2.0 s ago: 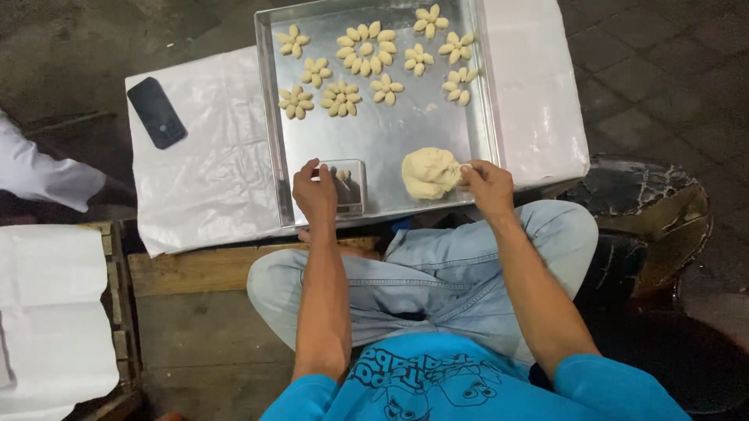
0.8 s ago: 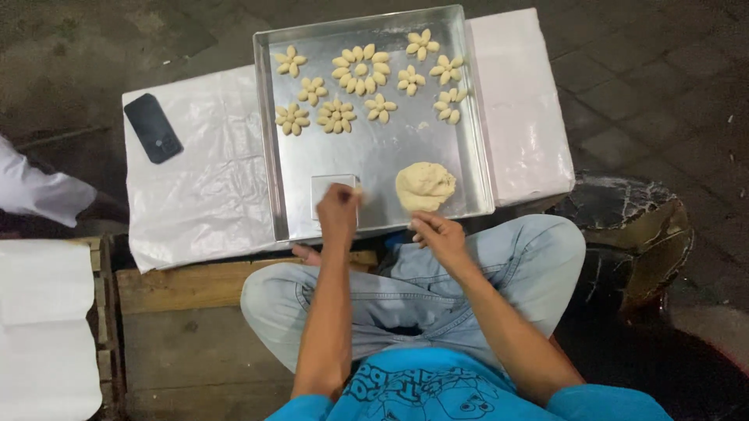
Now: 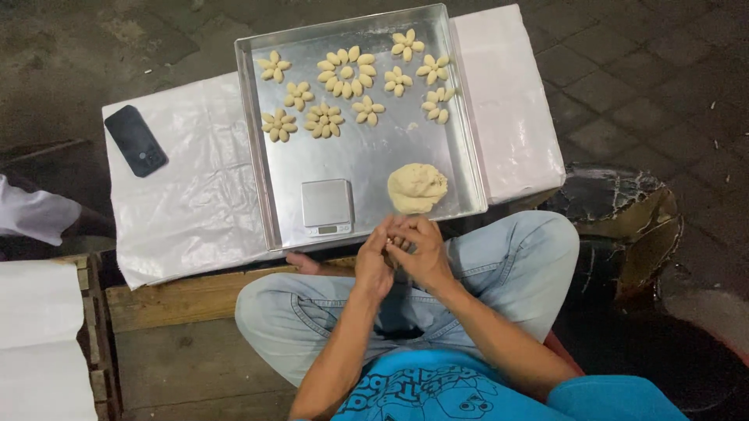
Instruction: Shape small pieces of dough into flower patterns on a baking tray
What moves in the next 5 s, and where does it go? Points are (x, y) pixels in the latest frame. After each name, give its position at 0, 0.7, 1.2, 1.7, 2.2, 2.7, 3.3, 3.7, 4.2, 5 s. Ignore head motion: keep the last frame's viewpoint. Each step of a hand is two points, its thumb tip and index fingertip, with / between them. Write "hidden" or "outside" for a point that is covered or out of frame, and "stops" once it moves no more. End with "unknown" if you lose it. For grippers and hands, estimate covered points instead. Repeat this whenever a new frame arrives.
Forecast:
small dough petal: (390, 241) hidden hidden hidden hidden hidden hidden hidden (407, 239) (439, 162)
left hand: (384, 228)/(391, 217) (379, 250)/(374, 237) (377, 228)/(384, 209) (388, 254)/(397, 230) (374, 300)/(349, 243) (376, 235)/(398, 214) (364, 244)/(384, 218) (383, 236)/(391, 202) (363, 212)/(401, 178) (340, 175)/(360, 154)
right hand: (386, 246)/(388, 232) (399, 240)/(388, 195) (377, 258)/(377, 210) (374, 261)/(366, 212) (379, 264)/(373, 199) (382, 275)/(373, 216) (375, 264)/(372, 207) (404, 220)/(402, 172) (424, 191)/(424, 149) (434, 167)/(441, 156)

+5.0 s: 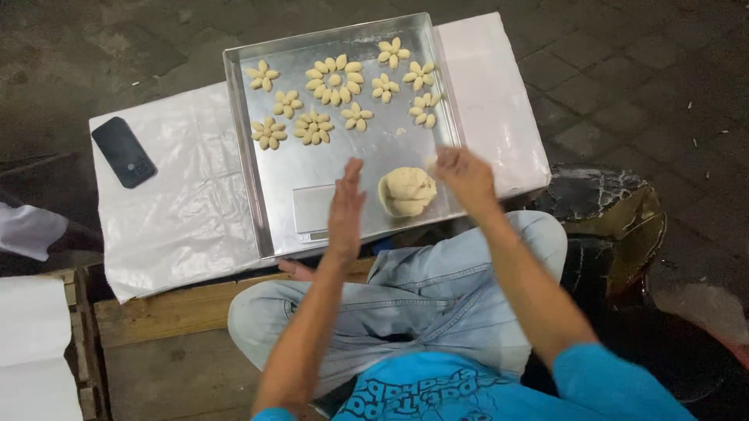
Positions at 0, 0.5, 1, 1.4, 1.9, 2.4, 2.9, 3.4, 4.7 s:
small dough petal: (432, 167) (439, 106) (436, 109) (439, 108) (439, 110) (439, 110) (438, 111) (437, 111) hidden
left hand: (334, 182)/(354, 161) (346, 183)/(352, 168) (352, 183)/(356, 168) (350, 182)/(354, 168) (352, 183)/(354, 169) (355, 185)/(355, 170) stops
right hand: (427, 172)/(434, 161) (441, 111)/(441, 105) (437, 104)/(438, 108) (444, 95)/(439, 97) (440, 115)/(445, 114) (438, 115)/(444, 113) (448, 106)/(443, 100) (446, 100)/(438, 99) (453, 121)/(423, 97)

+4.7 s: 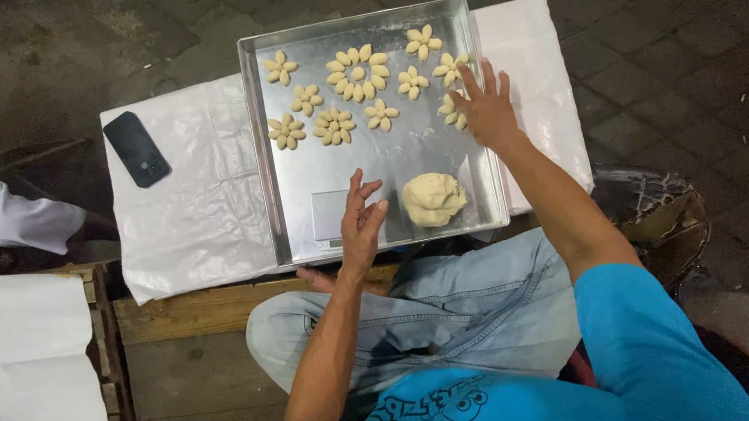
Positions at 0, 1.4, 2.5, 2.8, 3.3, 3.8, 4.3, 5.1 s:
left hand: (383, 204)/(381, 186) (411, 219)/(404, 201) (396, 229)/(397, 216) (399, 231)/(400, 218) (419, 234)/(418, 210) (413, 226)/(418, 206) (366, 236)/(397, 213) (386, 211)/(408, 202)
right hand: (484, 122)/(453, 94) (453, 192)/(453, 177) (462, 186)/(469, 181) (463, 193)/(467, 192) (460, 208)/(463, 199) (425, 220)/(429, 202) (381, 254)/(389, 205) (388, 210)/(397, 173)

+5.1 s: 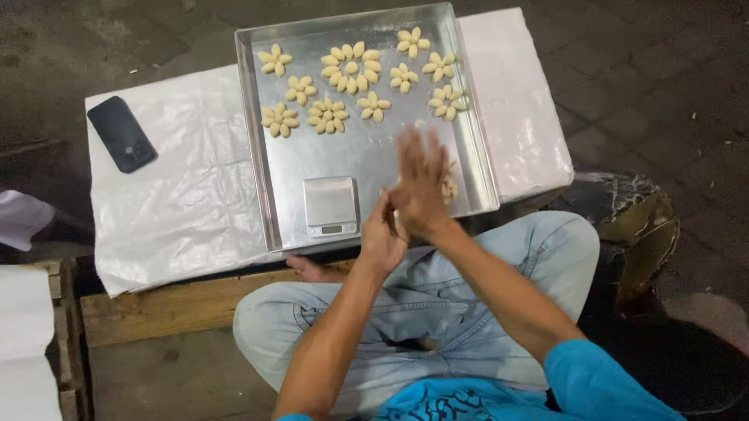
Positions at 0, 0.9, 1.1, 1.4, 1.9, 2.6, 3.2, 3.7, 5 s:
tiny dough ball: hidden (464, 108) (459, 103) (450, 104) stops
left hand: (383, 190)/(404, 182) (364, 185)/(384, 170) (366, 185)/(384, 170) (370, 182)/(389, 172) (375, 183)/(391, 172) (291, 237)/(285, 209) (418, 322)/(432, 327) (424, 323)/(423, 320) unknown
right hand: (387, 184)/(397, 145) (454, 110)/(453, 104) (455, 99)/(452, 103) (449, 99)/(450, 108) (467, 105)/(447, 104) (535, 199)/(540, 176) (457, 303)/(449, 307) (433, 319)/(441, 333) (431, 244)/(443, 216)

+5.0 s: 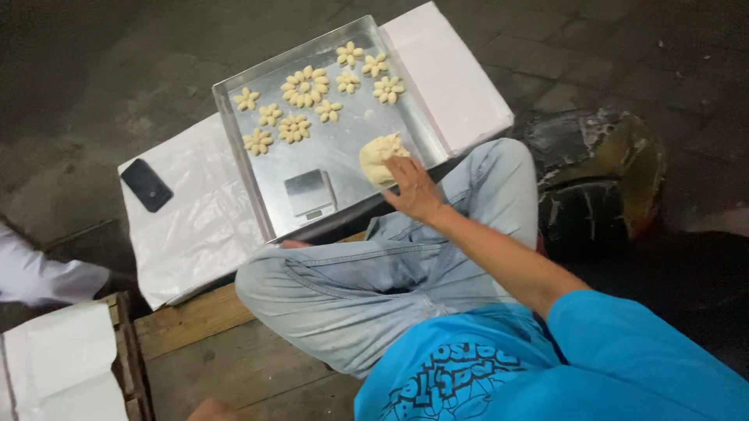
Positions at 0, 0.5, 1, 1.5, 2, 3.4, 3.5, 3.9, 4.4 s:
large lump of dough: (384, 159) (387, 164) (381, 156) (366, 150) (383, 164) (384, 169) (383, 162) (369, 136) (376, 160)
right hand: (382, 190)/(382, 162) (375, 188)/(364, 152) (347, 141)/(355, 136) (331, 117)/(336, 113) (356, 188)/(353, 155) (353, 186)/(355, 151) (351, 173)/(352, 136) (323, 114)/(332, 80) (341, 154)/(343, 119)

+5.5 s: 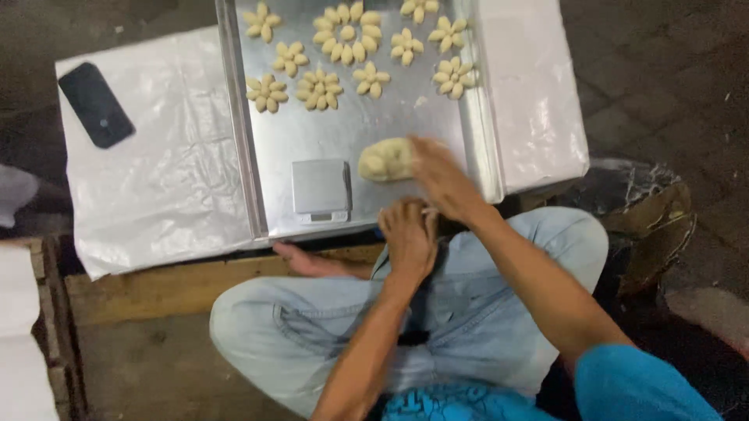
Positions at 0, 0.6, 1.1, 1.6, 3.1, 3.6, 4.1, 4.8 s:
large lump of dough: (396, 159) (404, 105) (409, 174) (407, 140) (405, 162) (404, 144) (409, 167) (404, 175)
left hand: (432, 210)/(420, 201) (436, 128)/(430, 90) (446, 184)/(433, 151) (461, 85)/(448, 41) (443, 191)/(427, 145) (433, 162)/(425, 126) (461, 165)/(442, 122) (444, 182)/(428, 147)
right hand: (410, 171)/(412, 134) (479, 126)/(511, 112) (483, 128)/(502, 117) (487, 127)/(500, 117) stops

